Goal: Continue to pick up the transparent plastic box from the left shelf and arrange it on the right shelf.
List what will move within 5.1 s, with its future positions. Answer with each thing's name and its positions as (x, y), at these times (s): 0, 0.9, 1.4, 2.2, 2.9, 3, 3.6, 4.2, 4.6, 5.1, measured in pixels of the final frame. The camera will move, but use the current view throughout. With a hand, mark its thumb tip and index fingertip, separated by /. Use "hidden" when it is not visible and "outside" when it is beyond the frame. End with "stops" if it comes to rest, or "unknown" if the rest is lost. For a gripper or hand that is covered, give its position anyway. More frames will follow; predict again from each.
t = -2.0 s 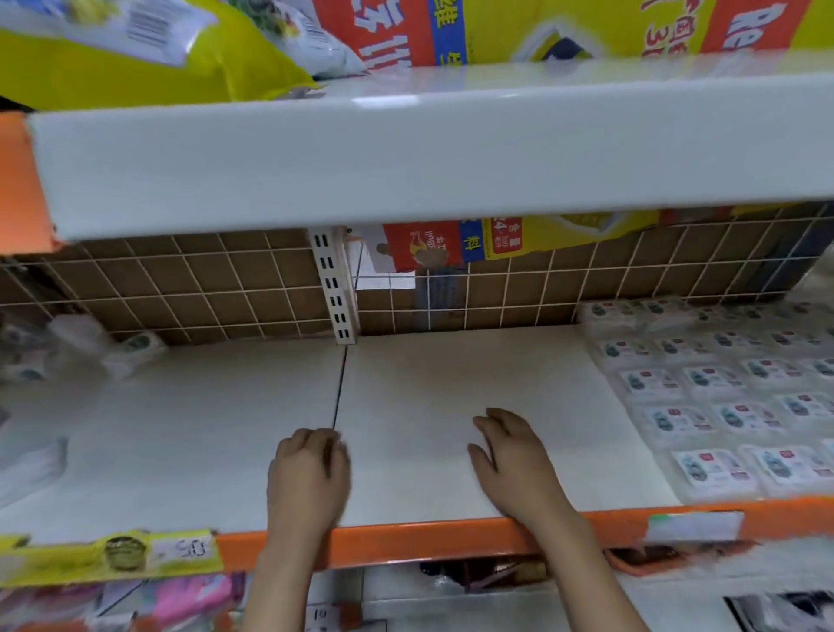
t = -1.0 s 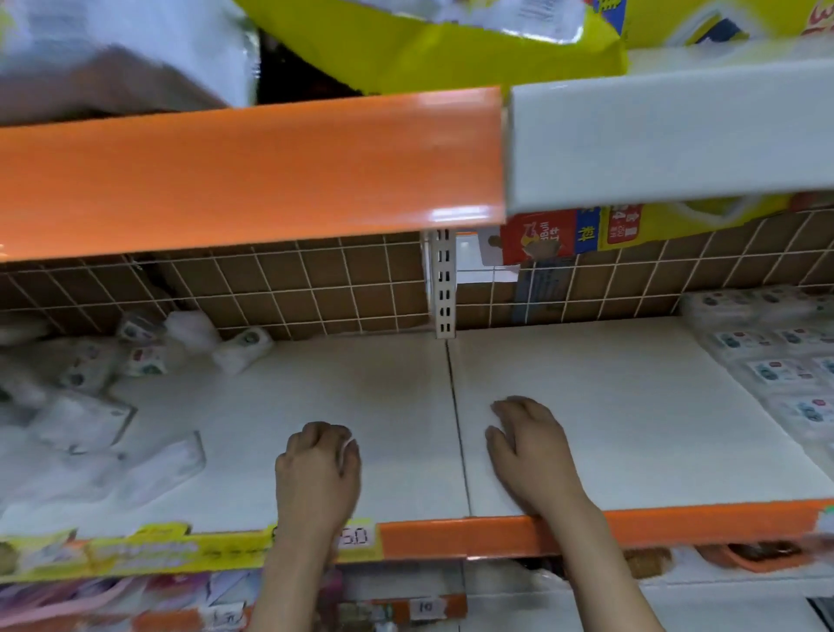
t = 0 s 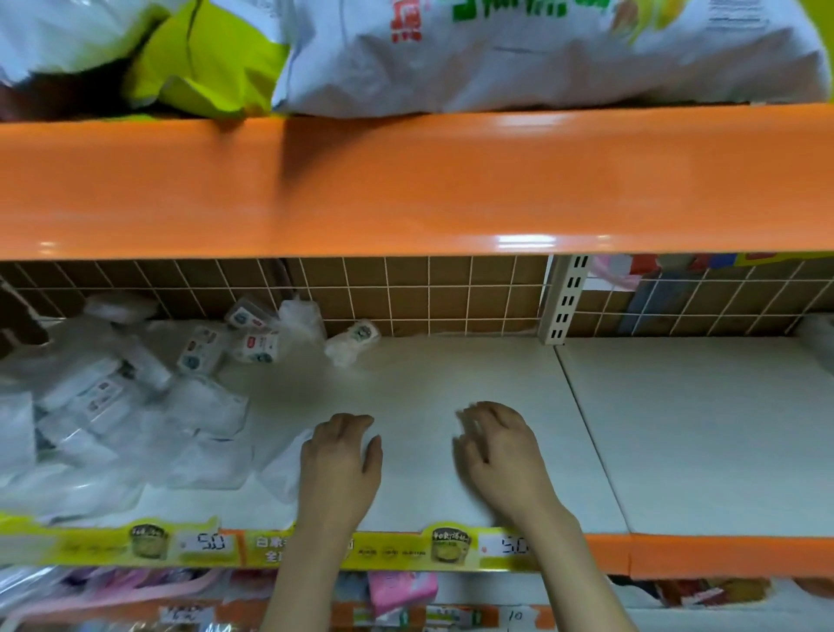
transparent plastic box with label: (120, 308) (120, 308) (120, 308) (120, 308) (121, 301) (119, 300) (118, 325) (114, 348) (142, 370) (286, 367)
transparent plastic box with label: (85, 336) (85, 336) (85, 336) (85, 336) (85, 336) (85, 336) (105, 333) (91, 303) (58, 314) (205, 351)
left hand: (374, 440)/(370, 436) (116, 398)/(140, 380) (125, 396)/(146, 387) outside outside outside (90, 326)/(95, 297) (81, 313)/(88, 274) (44, 320)/(38, 288) (174, 370)/(188, 340)
right hand: (465, 435)/(464, 419) (247, 427)/(264, 404) (245, 420)/(265, 394) (122, 369)/(139, 340) (111, 306)/(128, 298) (119, 303)/(124, 303) (108, 341)/(129, 310) (105, 364)/(125, 332) (139, 389)/(154, 355) (291, 384)/(294, 357)

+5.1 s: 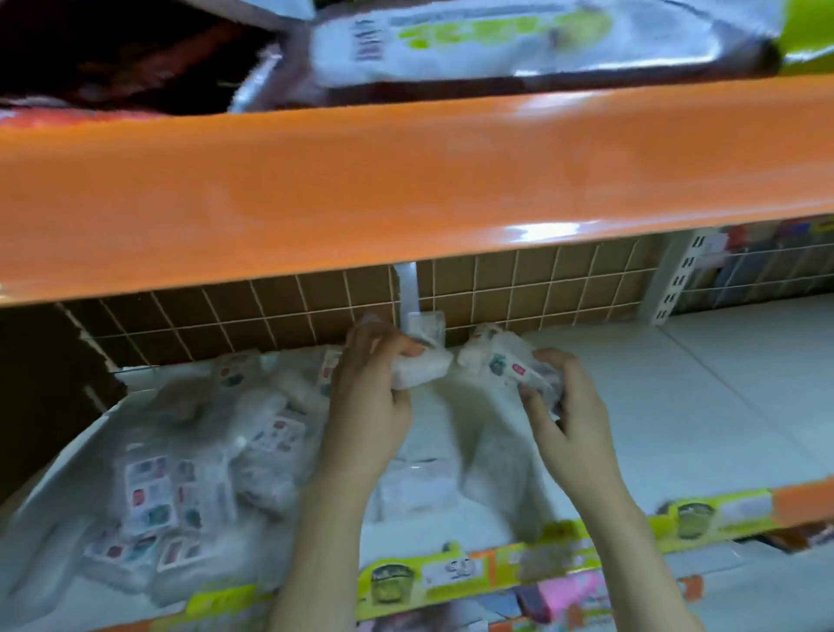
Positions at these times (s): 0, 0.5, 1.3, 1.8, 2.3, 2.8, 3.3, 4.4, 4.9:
transparent plastic box with label: (519, 369) (602, 402) (620, 388) (786, 381) (784, 381) outside outside outside outside
transparent plastic box with label: (420, 366) (510, 403) (514, 388) (674, 397) (691, 389) (748, 355) outside outside outside
left hand: (392, 391)/(425, 354) (496, 431)/(501, 404) (545, 387)/(512, 370) (693, 396)/(669, 369) (711, 391)/(699, 361) (769, 353)/(739, 313) outside outside outside
right hand: (530, 384)/(532, 356) (587, 427)/(603, 375) (624, 416)/(630, 353) (808, 412)/(778, 358) (792, 410)/(785, 355) outside outside outside outside

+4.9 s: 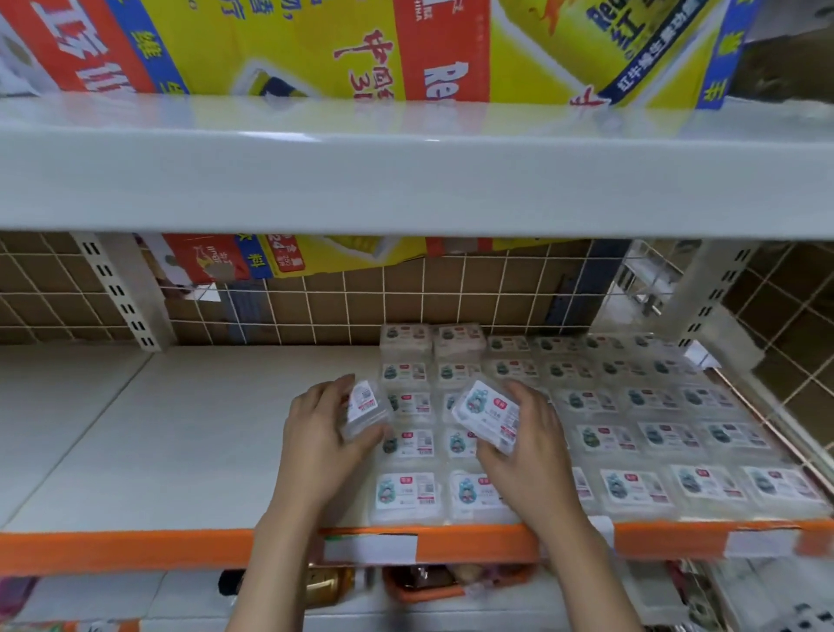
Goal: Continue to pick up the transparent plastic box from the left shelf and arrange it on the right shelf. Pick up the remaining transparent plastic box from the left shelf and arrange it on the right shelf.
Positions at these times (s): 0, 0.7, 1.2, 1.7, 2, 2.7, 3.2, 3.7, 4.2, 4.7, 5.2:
transparent plastic box with label: (487, 414) (540, 406) (629, 404) (636, 397) (631, 393) (584, 343) (556, 338) (550, 337) (563, 337) stops
transparent plastic box with label: (365, 407) (422, 394) (551, 361) (524, 335) (518, 338) stops
left hand: (387, 423)/(354, 376) (450, 410)/(415, 376) (572, 379)/(540, 339) (537, 354)/(526, 323) (523, 357)/(527, 320) (535, 389)/(498, 376) (532, 388)/(500, 373) (520, 387)/(500, 370) (491, 366)/(498, 360) (289, 432)/(296, 431) (241, 444)/(242, 441)
right hand: (482, 441)/(502, 381) (547, 431)/(563, 377) (643, 431)/(651, 378) (651, 418)/(656, 367) (645, 417)/(650, 366) (597, 365)/(596, 321) (572, 351)/(561, 317) (559, 354)/(553, 329) (529, 392)/(531, 371) (416, 428)/(426, 402) (382, 402)/(390, 383)

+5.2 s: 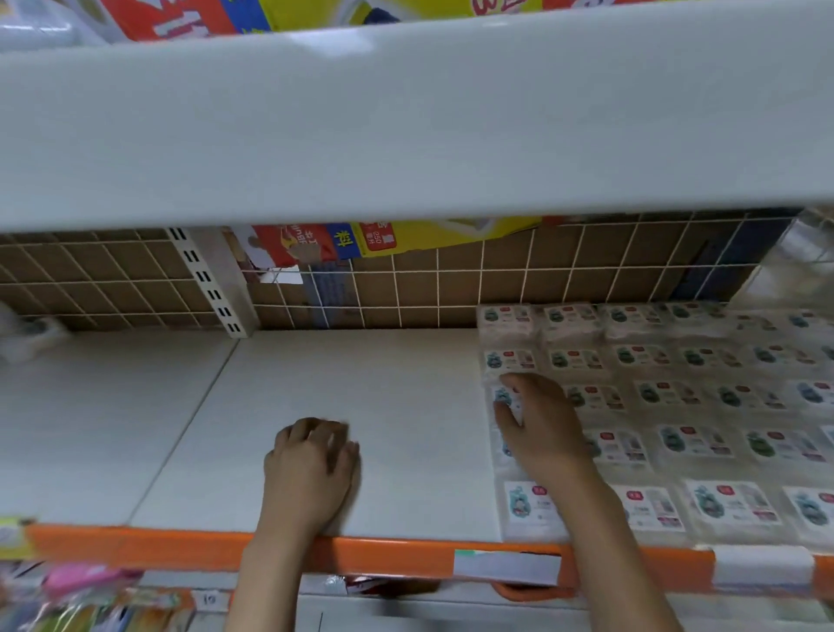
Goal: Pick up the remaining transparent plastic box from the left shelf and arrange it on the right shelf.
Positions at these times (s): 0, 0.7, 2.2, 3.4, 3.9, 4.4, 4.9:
left hand: (349, 443)/(344, 436) (137, 432)/(162, 411) outside outside outside outside outside
right hand: (497, 398)/(501, 375) (249, 419)/(264, 392) outside/(26, 427) outside outside outside outside

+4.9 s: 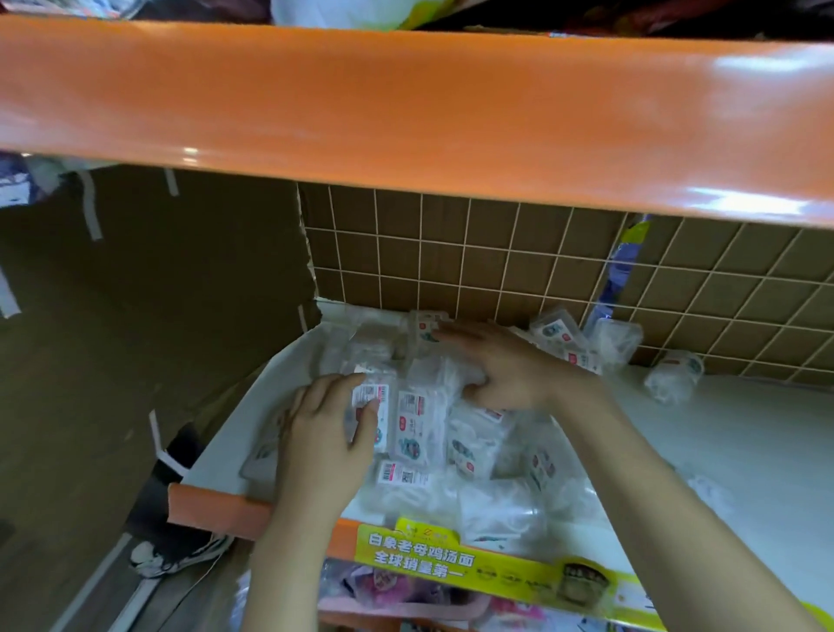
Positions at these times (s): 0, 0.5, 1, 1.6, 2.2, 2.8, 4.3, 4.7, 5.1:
transparent plastic box with label: (459, 369) (460, 349) (522, 384) (573, 406) (756, 469) outside outside outside outside
transparent plastic box with label: (417, 425) (417, 425) (427, 402) (478, 365) (686, 410) outside outside outside outside
left hand: (371, 401)/(364, 383) (408, 403)/(379, 371) (474, 438)/(446, 367) (507, 347)/(459, 311) (732, 432)/(726, 350) outside outside outside outside
right hand: (461, 393)/(429, 329) (485, 368)/(461, 314) (545, 418)/(527, 350) (594, 445)/(585, 372) (813, 514)/(818, 449) outside outside outside outside

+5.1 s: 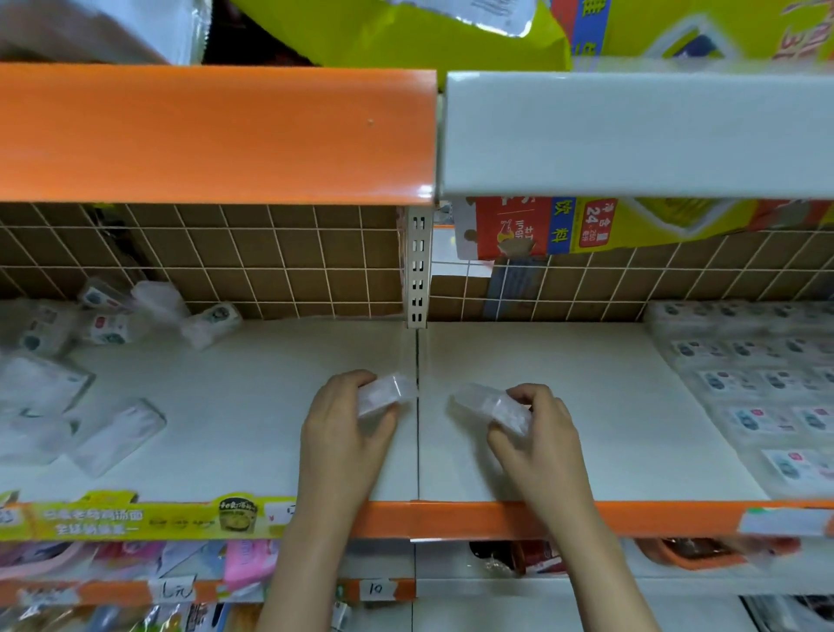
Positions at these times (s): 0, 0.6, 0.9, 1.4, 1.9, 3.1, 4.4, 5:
transparent plastic box with label: (493, 408) (756, 377) (767, 383) (750, 371) outside outside outside outside
transparent plastic box with label: (383, 394) (644, 390) (648, 386) (631, 388) (812, 383) outside outside outside
left hand: (395, 406)/(375, 384) (640, 409)/(637, 380) (661, 407)/(638, 371) (643, 400)/(630, 366) (810, 387)/(803, 353) outside outside outside
right hand: (489, 428)/(501, 400) (729, 396)/(765, 368) (764, 394)/(753, 362) (737, 386)/(731, 346) outside outside outside outside

